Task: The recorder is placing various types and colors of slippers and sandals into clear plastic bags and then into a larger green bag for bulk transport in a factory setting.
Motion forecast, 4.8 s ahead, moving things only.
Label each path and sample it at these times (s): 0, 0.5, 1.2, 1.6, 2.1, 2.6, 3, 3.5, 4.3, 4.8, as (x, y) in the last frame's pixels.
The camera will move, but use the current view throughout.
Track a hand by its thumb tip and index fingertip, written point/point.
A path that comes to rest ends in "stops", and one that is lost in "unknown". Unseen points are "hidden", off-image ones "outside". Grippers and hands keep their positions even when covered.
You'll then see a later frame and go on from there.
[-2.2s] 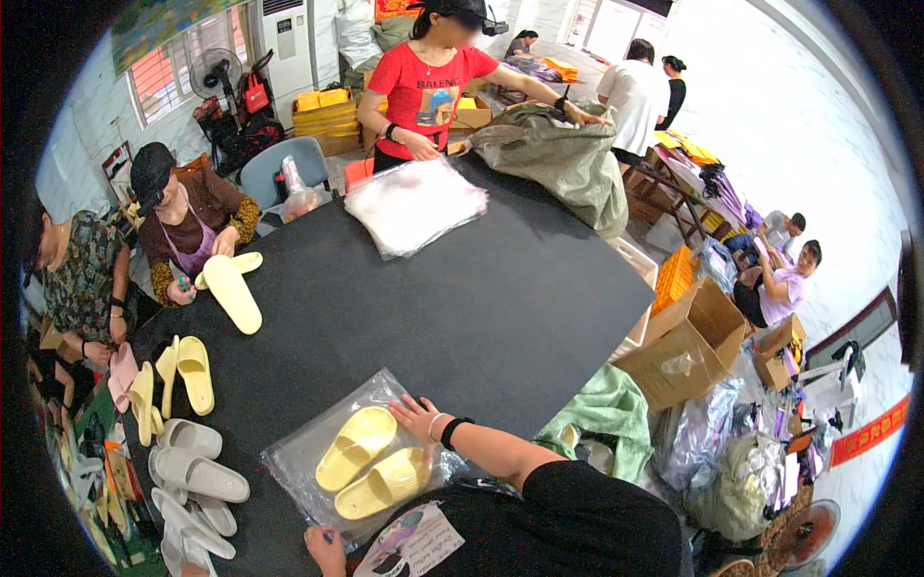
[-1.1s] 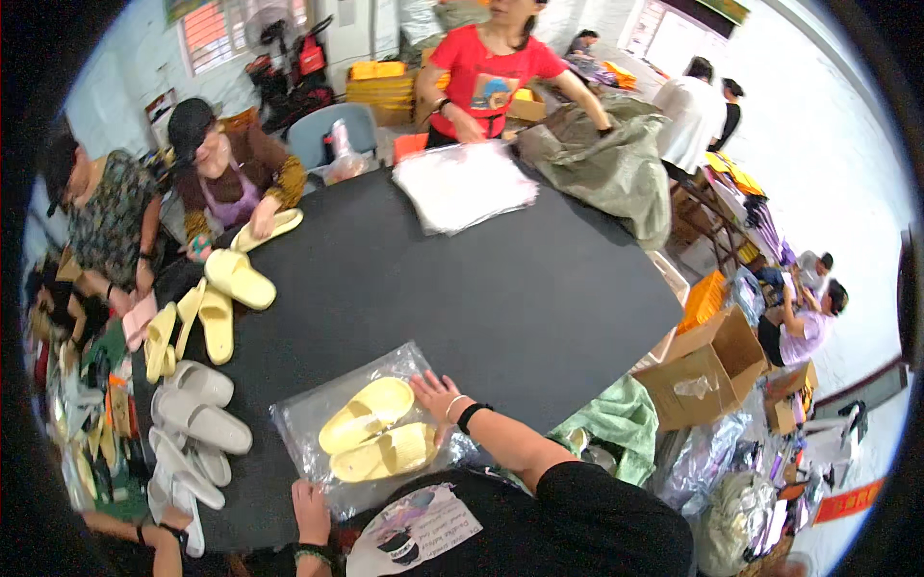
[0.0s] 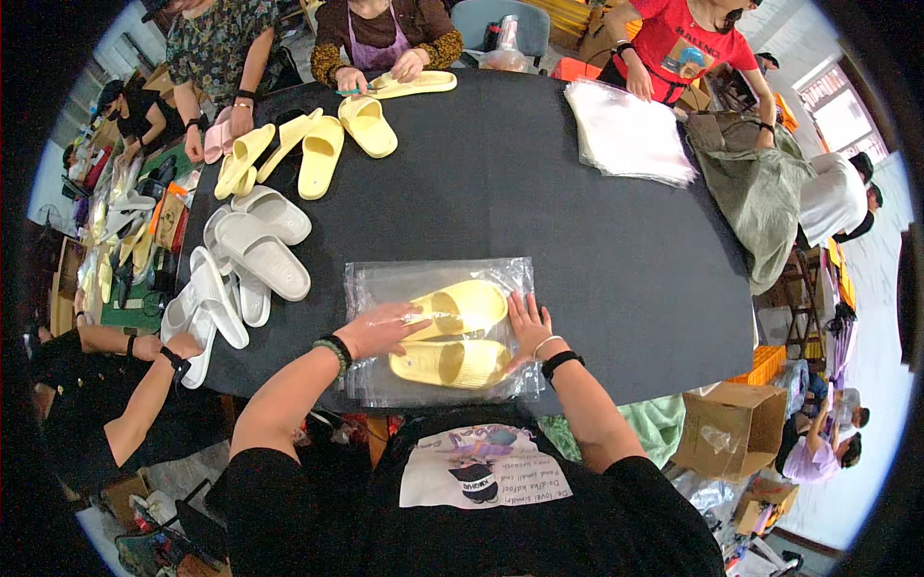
pair of smooth yellow slippers: (450, 335) (449, 336) (261, 324) (396, 300) (478, 322) (402, 310) (414, 329) (410, 365) (212, 253) (206, 254)
left hand: (406, 352)/(429, 319) (446, 347)/(447, 330) (258, 336)/(248, 334) (381, 316)/(378, 297) (472, 333)/(465, 323) (398, 323)/(392, 318) (412, 350)/(405, 343) (415, 370)/(411, 363) (253, 256)/(240, 252) (265, 260)/(246, 249)
right hand: (512, 375)/(512, 300) (515, 377)/(507, 301) (516, 374)/(512, 299) (512, 389)/(500, 327) (524, 394)/(523, 324) (526, 397)/(529, 323) (519, 393)/(531, 321) (534, 397)/(536, 319) stops

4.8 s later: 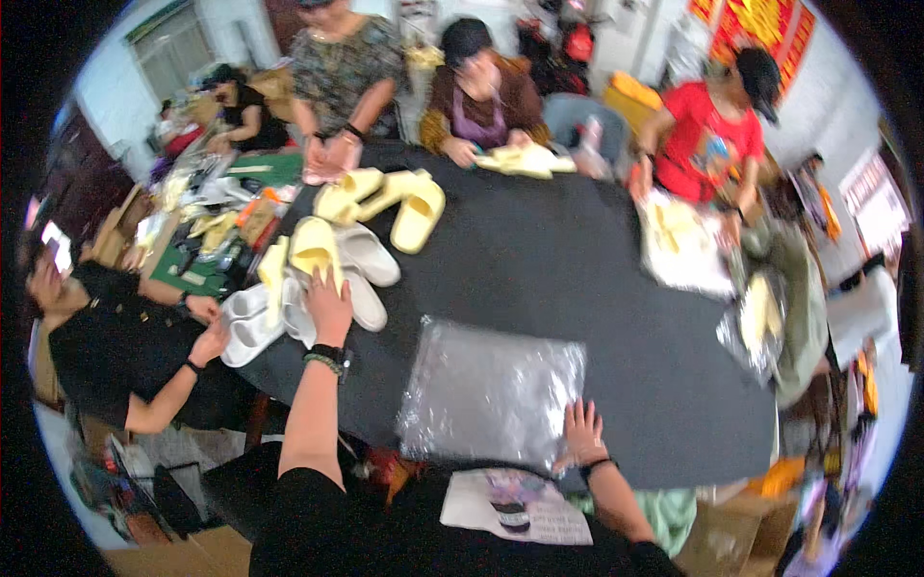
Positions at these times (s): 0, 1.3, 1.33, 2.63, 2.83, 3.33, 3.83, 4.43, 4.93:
pair of smooth yellow slippers: (303, 260) (477, 401) stops
light green woven sack: (657, 519) (657, 519) (657, 519) (708, 529) (697, 530) (685, 520) (689, 528) (677, 517) (683, 527)
bunch of bagged grey, yellow and black slippers: hidden hidden hidden (638, 523) (638, 523) (638, 523) (638, 523) (604, 487) (604, 503)
left hand: (353, 286)/(337, 270) (455, 411)/(463, 373) (454, 410)/(463, 373) (610, 500)/(598, 484) (580, 511)/(599, 492) (574, 512)/(607, 510) (582, 509)/(586, 513) (571, 506)/(582, 514) (569, 513)/(577, 518)
right hand: (558, 471)/(573, 407) (519, 461)/(543, 415) (519, 459)/(543, 414) (576, 508)/(572, 505) (562, 527)/(561, 511) (564, 529)/(559, 531) (600, 530)/(614, 549) (586, 472)/(598, 486) (585, 500)/(587, 505)

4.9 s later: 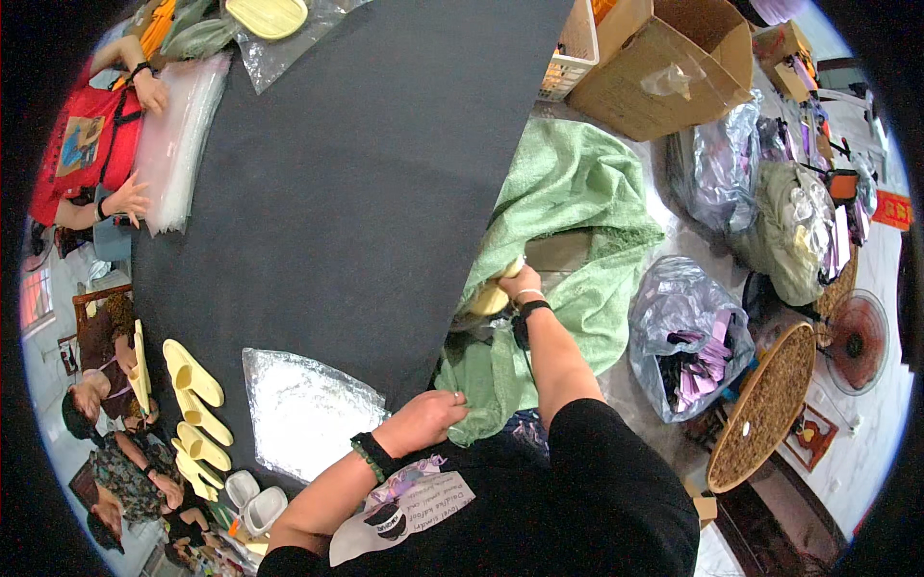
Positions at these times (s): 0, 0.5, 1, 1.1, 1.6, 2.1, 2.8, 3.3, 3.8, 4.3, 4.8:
light green woven sack: (549, 274) (536, 302) (528, 344) (519, 335) (510, 315) (530, 299) (577, 294) (543, 291) (529, 270) (553, 281) (522, 290)
bunch of bagged grey, yellow and black slippers: (491, 293) (549, 330) (638, 276) (659, 225) (191, 226) (295, 268) stops
bunch of bagged white and yellow slippers: hidden hidden hidden hidden hidden hidden (540, 333) (540, 333) (540, 333) (537, 311) (519, 319)
left hand: (449, 424)/(460, 415) (450, 423)/(459, 420) (457, 419)/(460, 417) (459, 418)/(463, 415) (451, 411)/(456, 408) (443, 415)/(450, 407) (472, 425)/(475, 424) (449, 443)/(465, 436) (458, 442)/(473, 437) (474, 443)/(490, 438) (456, 449)/(475, 440)
right hand: (497, 280)/(509, 271) (573, 322)/(578, 315) (719, 332)/(720, 315) (746, 311)/(743, 294) (326, 172)/(301, 140) (355, 277)/(307, 275) (634, 357)/(638, 358) (540, 299)/(530, 277) (524, 305)/(516, 289) (564, 327)/(559, 314) (558, 350)/(561, 347)

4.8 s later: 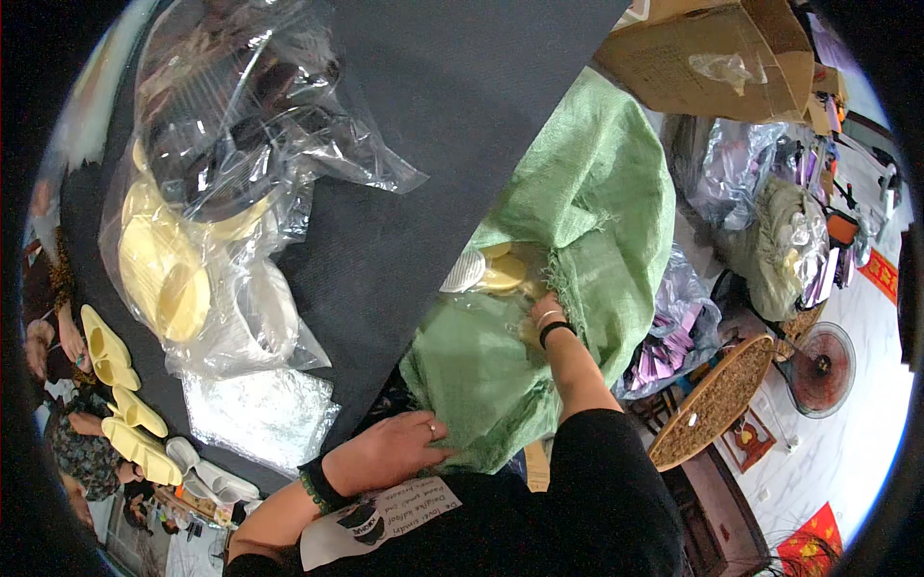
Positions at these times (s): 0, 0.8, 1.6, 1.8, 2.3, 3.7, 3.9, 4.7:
light green woven sack: (546, 274) (515, 372) (518, 316) (533, 313) (563, 270) (563, 228) (559, 216) (590, 282)
bunch of bagged white and yellow slippers: (513, 288) (788, 326) outside stops
left hand: (428, 461)/(452, 452) (418, 438)/(428, 434) (420, 434)/(424, 429) (421, 433)/(428, 430) (427, 437)/(430, 436) (440, 465)/(459, 454) (439, 456)/(466, 441) (463, 478)/(463, 459)
right hand: (538, 318)/(540, 313) (868, 390)/(854, 315) (266, 38)/(314, 24) (524, 212)/(505, 224) (602, 340)/(610, 341) (460, 232)/(472, 226) (448, 233)/(457, 224) (516, 241)/(519, 225)

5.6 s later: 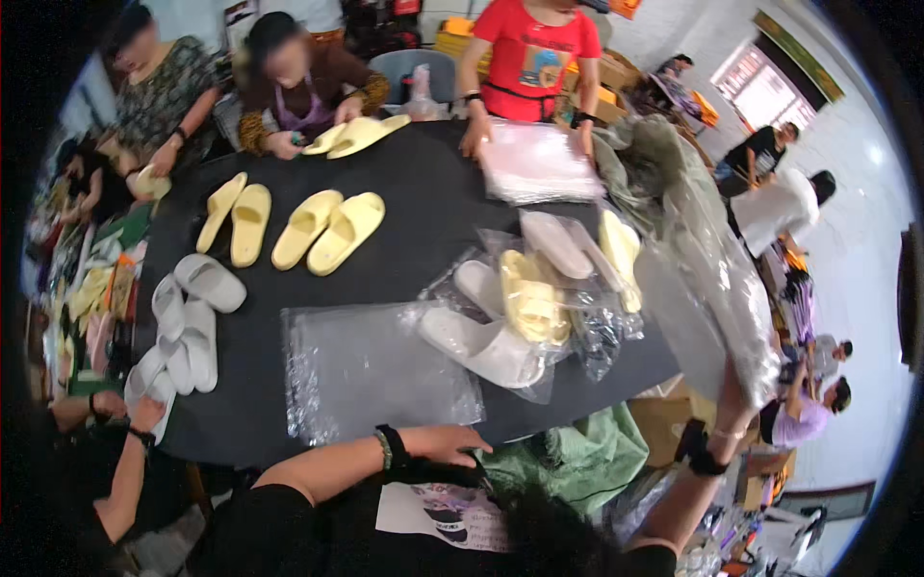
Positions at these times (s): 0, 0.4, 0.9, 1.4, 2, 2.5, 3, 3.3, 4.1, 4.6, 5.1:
light green woven sack: (570, 459) (592, 439) stops
bagged pair of grey ribbed slippers: (693, 310) (509, 286) (509, 267) stops
pair of ribbed yellow slippers: (725, 288) (598, 266) (604, 275) (608, 285) (416, 325) (363, 378) (371, 375) (372, 374) (367, 376) (373, 375) (382, 376)
clear plastic slipper bag: (719, 281) (595, 258) (604, 269) (608, 278) (391, 320) (355, 376) (373, 374) (378, 373) (373, 375) (378, 374) (381, 372)
left hand: (470, 469)/(489, 455) (419, 434)/(425, 417) (440, 417)/(443, 401) (433, 423)/(434, 405) (360, 416)/(357, 404) (267, 409)/(267, 403) (304, 384)/(275, 371) (304, 390)/(277, 379) (292, 394)/(294, 399) (301, 392)/(286, 380) (290, 335)/(293, 336)
right hand: (735, 362)/(757, 347) (573, 330)/(566, 315) (617, 351)/(598, 347) (616, 315)/(616, 299) (489, 347)/(477, 341) (427, 390)/(408, 380) (478, 354)/(475, 323) (477, 341)/(481, 326) (431, 396)/(437, 396) (458, 404)/(462, 389) (473, 416)/(475, 393)

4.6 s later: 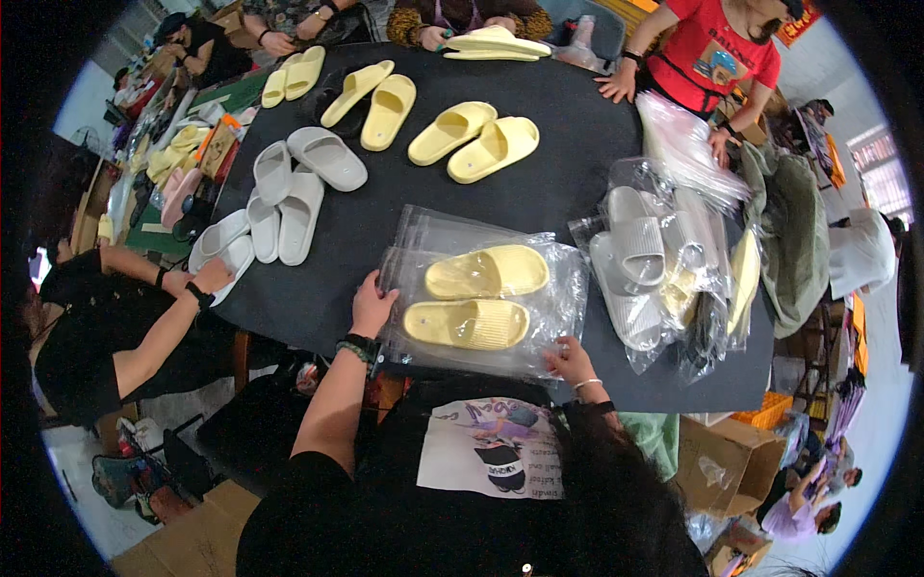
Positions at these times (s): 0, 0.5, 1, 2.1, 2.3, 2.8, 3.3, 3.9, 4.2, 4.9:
pair of ribbed yellow slippers: (475, 297) (487, 301) (483, 309) (493, 303) (493, 303) (493, 303) (493, 303) (497, 303) (443, 277) (411, 270)
left hand: (393, 291)/(380, 274) (404, 230)/(407, 232) (406, 233)/(406, 235) (412, 290)/(420, 295) (427, 307)/(434, 292) (448, 302)/(452, 291) (444, 298)/(457, 296) (489, 313)/(513, 300) (449, 285)/(458, 273) (415, 291)/(412, 284)
right hand: (546, 354)/(554, 341) (554, 371)/(564, 349) (561, 273)/(574, 272) (552, 362)/(559, 285) (552, 361)/(565, 284) (548, 360)/(569, 286) (547, 361)/(569, 286) (546, 361)/(568, 286) (545, 361)/(565, 286) (532, 367)/(556, 296)

